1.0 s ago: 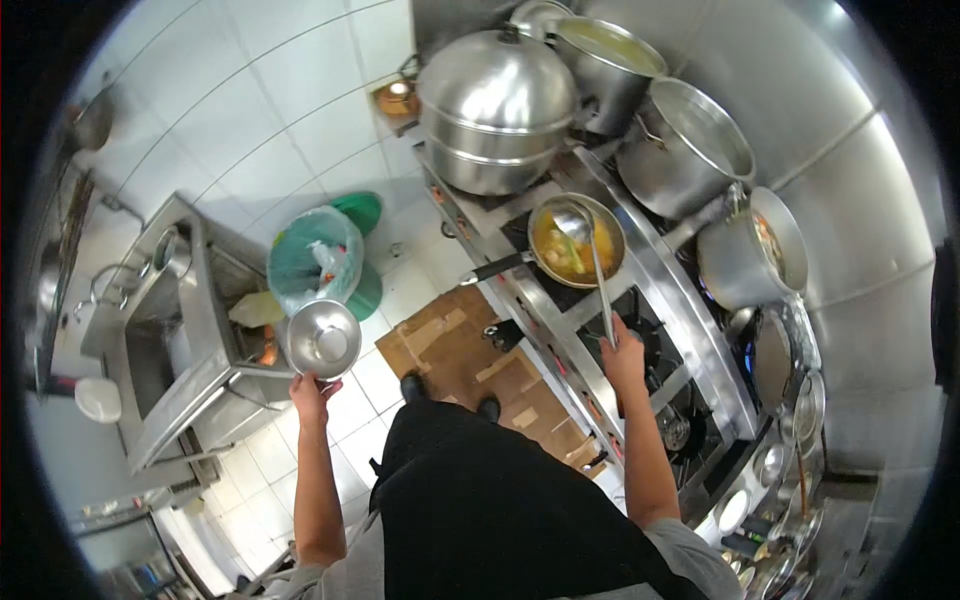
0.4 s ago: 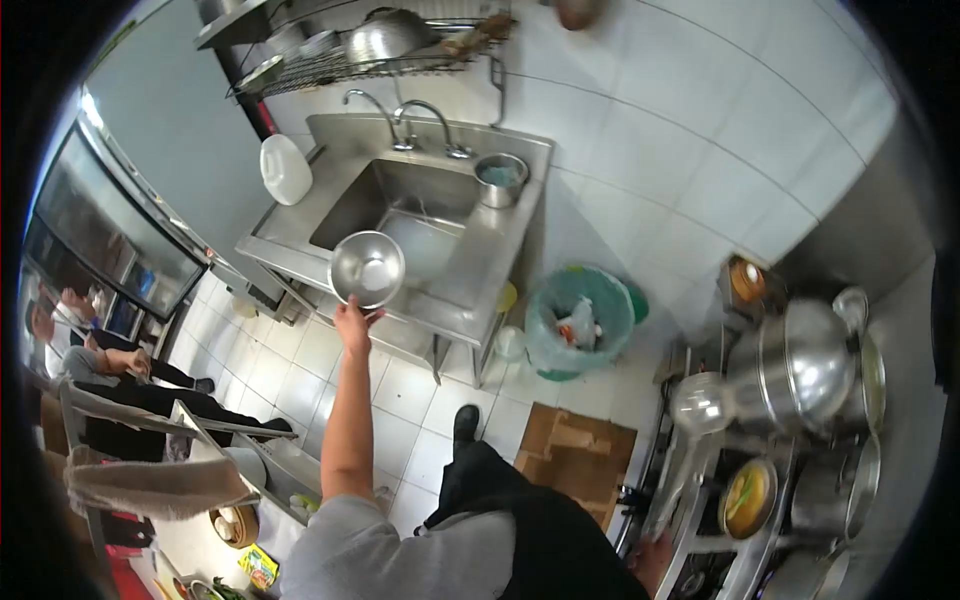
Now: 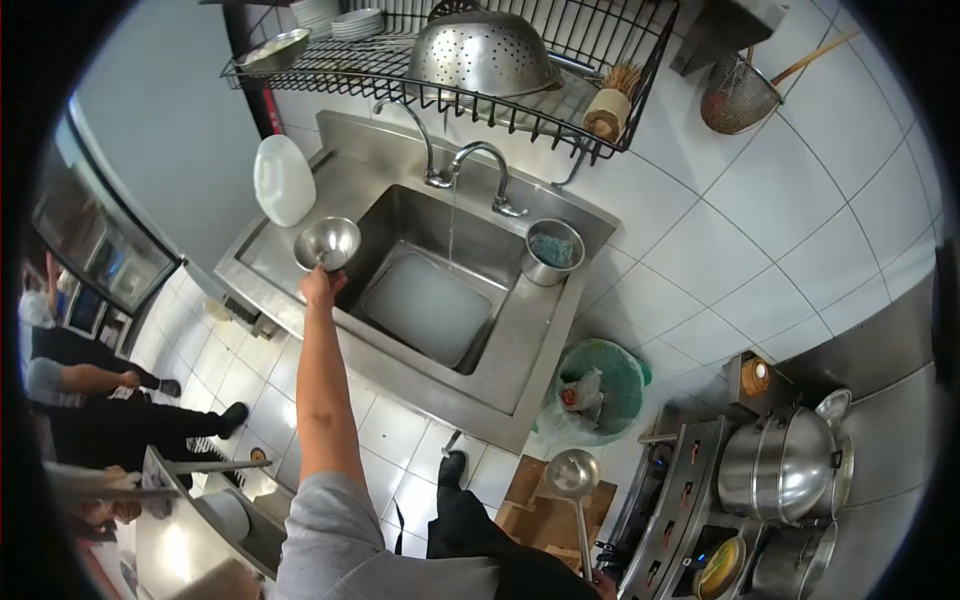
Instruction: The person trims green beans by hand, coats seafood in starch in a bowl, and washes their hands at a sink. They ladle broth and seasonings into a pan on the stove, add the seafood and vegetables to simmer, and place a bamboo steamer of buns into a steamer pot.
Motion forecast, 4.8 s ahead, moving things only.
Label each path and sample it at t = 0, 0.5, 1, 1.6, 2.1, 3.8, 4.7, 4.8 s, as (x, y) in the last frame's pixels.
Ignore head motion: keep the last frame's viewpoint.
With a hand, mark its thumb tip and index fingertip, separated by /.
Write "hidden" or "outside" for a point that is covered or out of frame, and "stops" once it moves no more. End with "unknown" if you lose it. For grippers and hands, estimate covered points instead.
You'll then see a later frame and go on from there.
small steel bowl: (327, 244) (381, 176) hidden hidden hidden hidden hidden hidden
long steel ladle: (579, 507) (632, 540) outside hidden hidden hidden hidden hidden
bamboo steamer with buns: (234, 599) (234, 599) (234, 599) (234, 599) (234, 599) outside (809, 541) (815, 520)
domed steel steamer lid: (799, 465) (799, 465) (799, 465) (799, 465) (799, 465) (799, 465) (823, 437) (823, 433)
left hand: (321, 260)/(327, 263) (438, 352)/(440, 364) (526, 491)/(527, 489) outside outside outside (850, 397)/(853, 397) (850, 391)/(852, 389)
right hand: (589, 564)/(594, 555) (570, 588)/(577, 586) outside outside outside outside (783, 571)/(789, 566) (791, 549)/(797, 544)

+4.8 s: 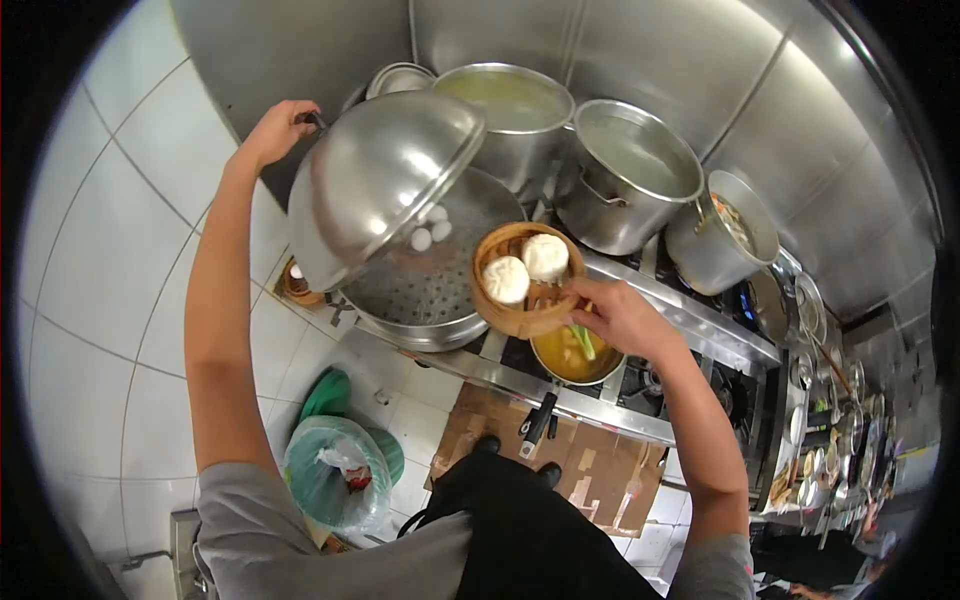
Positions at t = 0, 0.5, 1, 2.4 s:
bamboo steamer with buns: (526, 277) (439, 280) (414, 285) hidden
domed steel steamer lid: (381, 180) (373, 172) (397, 190) (633, 370)
left hand: (311, 128)/(314, 118) (300, 126)/(302, 114) (320, 130)/(324, 115) (671, 503)/(673, 485)
right hand: (573, 320)/(571, 296) (481, 290)/(473, 276) (492, 301)/(480, 282) (630, 573)/(625, 575)

